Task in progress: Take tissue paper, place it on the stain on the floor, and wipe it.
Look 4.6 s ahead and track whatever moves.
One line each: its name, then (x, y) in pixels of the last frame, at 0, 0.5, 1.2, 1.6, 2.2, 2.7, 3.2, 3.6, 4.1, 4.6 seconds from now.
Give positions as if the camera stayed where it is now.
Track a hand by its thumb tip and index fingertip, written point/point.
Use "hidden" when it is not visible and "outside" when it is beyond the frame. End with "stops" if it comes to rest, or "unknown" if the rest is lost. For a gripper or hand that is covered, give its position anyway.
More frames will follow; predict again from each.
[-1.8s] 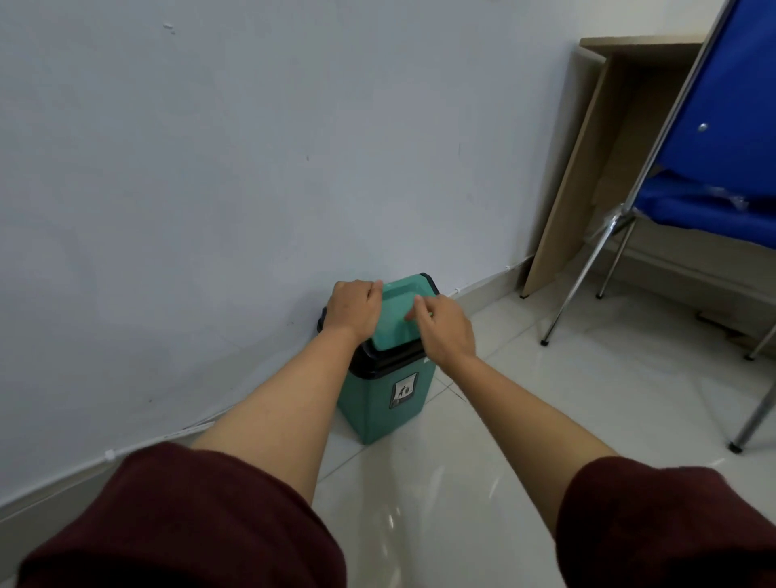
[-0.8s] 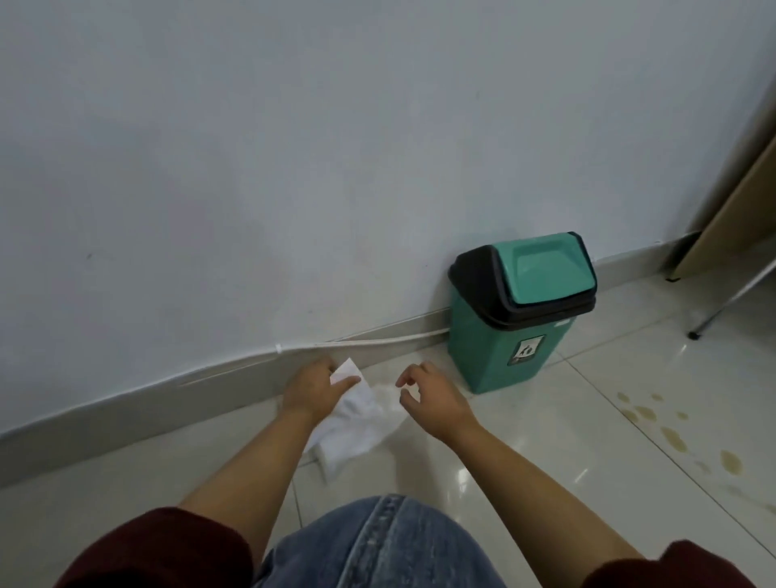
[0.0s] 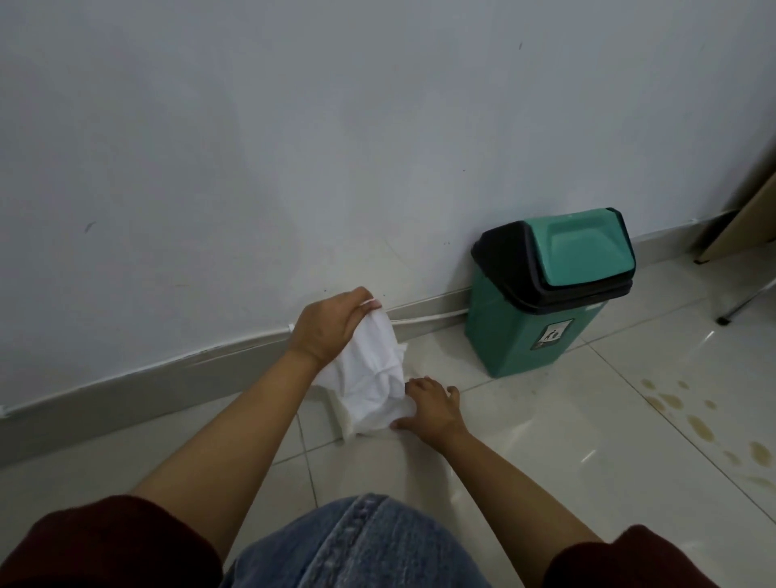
white tissue sheet: (364, 358) (370, 305) (485, 248) outside outside outside outside outside stops
left hand: (370, 300)/(365, 306) (370, 247)/(365, 256) (464, 143)/(444, 183) (734, 126)/(708, 157) outside outside/(761, 470) (742, 484)/(723, 429) (731, 458)/(711, 409) (726, 305)/(729, 290) (428, 209)/(433, 201)
right hand: (391, 421)/(401, 387) (399, 413)/(405, 374) (526, 231)/(505, 242) outside outside outside outside outside (754, 339)/(737, 339) (479, 308)/(479, 307)

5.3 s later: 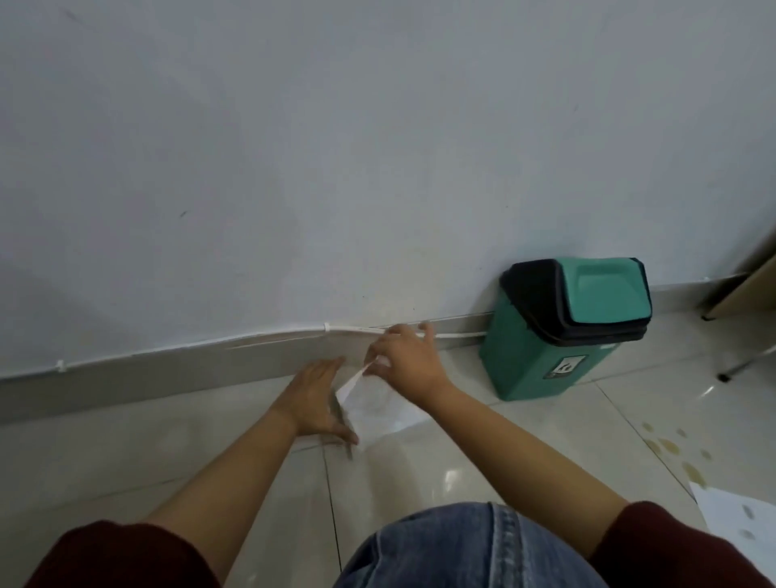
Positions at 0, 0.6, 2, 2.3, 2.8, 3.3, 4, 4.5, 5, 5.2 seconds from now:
white tissue sheet: (742, 524) (742, 524) (742, 524) (742, 524) (742, 524) (742, 524) outside outside (769, 527) (754, 499)
white tissue sheet: (373, 398) (399, 342) (736, 375) (756, 402) (708, 442) (687, 444) (680, 440) (678, 443) (665, 443) (659, 436)
left hand: (358, 439)/(342, 358) (393, 428)/(372, 360) (688, 353)/(665, 350) (722, 387)/(693, 378) (668, 450)/(646, 438) (644, 437)/(633, 429) (713, 475)/(717, 441) (700, 482)/(710, 456) (696, 466)/(696, 438) (687, 451)/(681, 423)
right hand: (363, 366)/(366, 362) (420, 303)/(419, 307) outside outside (748, 452)/(745, 460) (726, 444)/(732, 445) (752, 494)/outside (738, 515)/(772, 507) (731, 489)/(765, 489) (711, 465)/(742, 458)

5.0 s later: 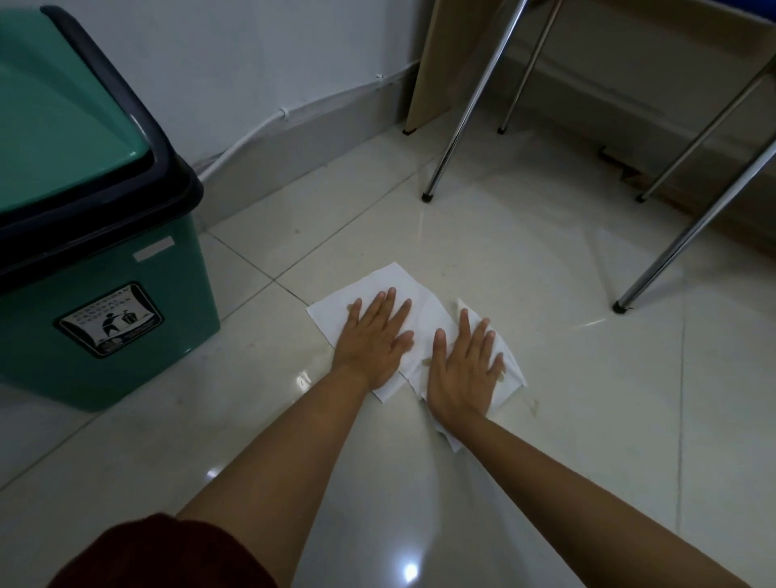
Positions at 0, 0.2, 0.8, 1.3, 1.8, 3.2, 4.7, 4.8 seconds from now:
white tissue sheet: (470, 373) (454, 345) (429, 340) (516, 405) (570, 445) (460, 435) (288, 449) (283, 505)
white tissue sheet: (371, 320) (364, 313) (341, 334) (416, 371) (478, 400) hidden hidden hidden
left hand: (406, 330)/(402, 293) (395, 315)/(385, 281) (371, 297)/(368, 298) (460, 363)/(451, 346) (489, 356)/(518, 367) (372, 379)/(361, 353) (208, 378)/(228, 364) (206, 381)/(234, 375)
right hand: (441, 337)/(470, 314) (422, 316)/(447, 290) (389, 332)/(386, 299) (462, 392)/(471, 351) (519, 408)/(536, 372) (429, 410)/(447, 369) (291, 415)/(275, 384) (291, 456)/(273, 427)

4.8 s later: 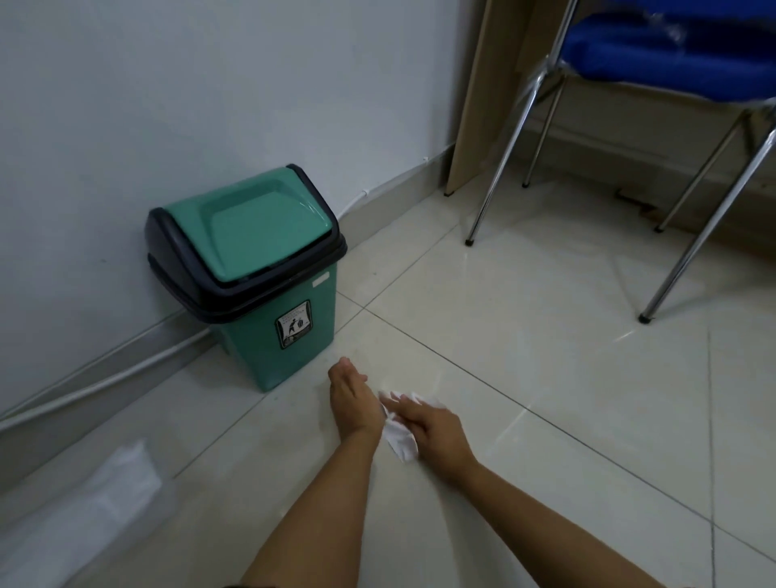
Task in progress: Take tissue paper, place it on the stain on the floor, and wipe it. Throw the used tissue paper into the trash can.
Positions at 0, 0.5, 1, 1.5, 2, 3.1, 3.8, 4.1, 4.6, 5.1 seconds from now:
white tissue sheet: (405, 427) (443, 352) (354, 153) (315, 165) (278, 161) (312, 232) (243, 264) hidden hidden hidden
green swing lid of trash can: (249, 222) (249, 222) (249, 222) (249, 222) (249, 222) (254, 219) (222, 192) (226, 196) (236, 211) (249, 222)
left hand: (343, 363)/(354, 364) (400, 346)/(440, 391) (297, 135)/(368, 218) (299, 185)/(332, 219) (242, 157)/(243, 167) (196, 199)/(253, 226) (131, 161)/(175, 171) (158, 179)/(187, 190) (181, 185)/(186, 185) (194, 197)/(183, 183)
right hand: (397, 414)/(382, 397) (439, 334)/(428, 322) (366, 128)/(370, 105) (335, 139)/(332, 103) (284, 158)/(289, 158) (297, 216)/(298, 214) (240, 225)/(264, 255) (229, 253)/(237, 256) (257, 213)/(268, 269) (273, 205)/(276, 243)

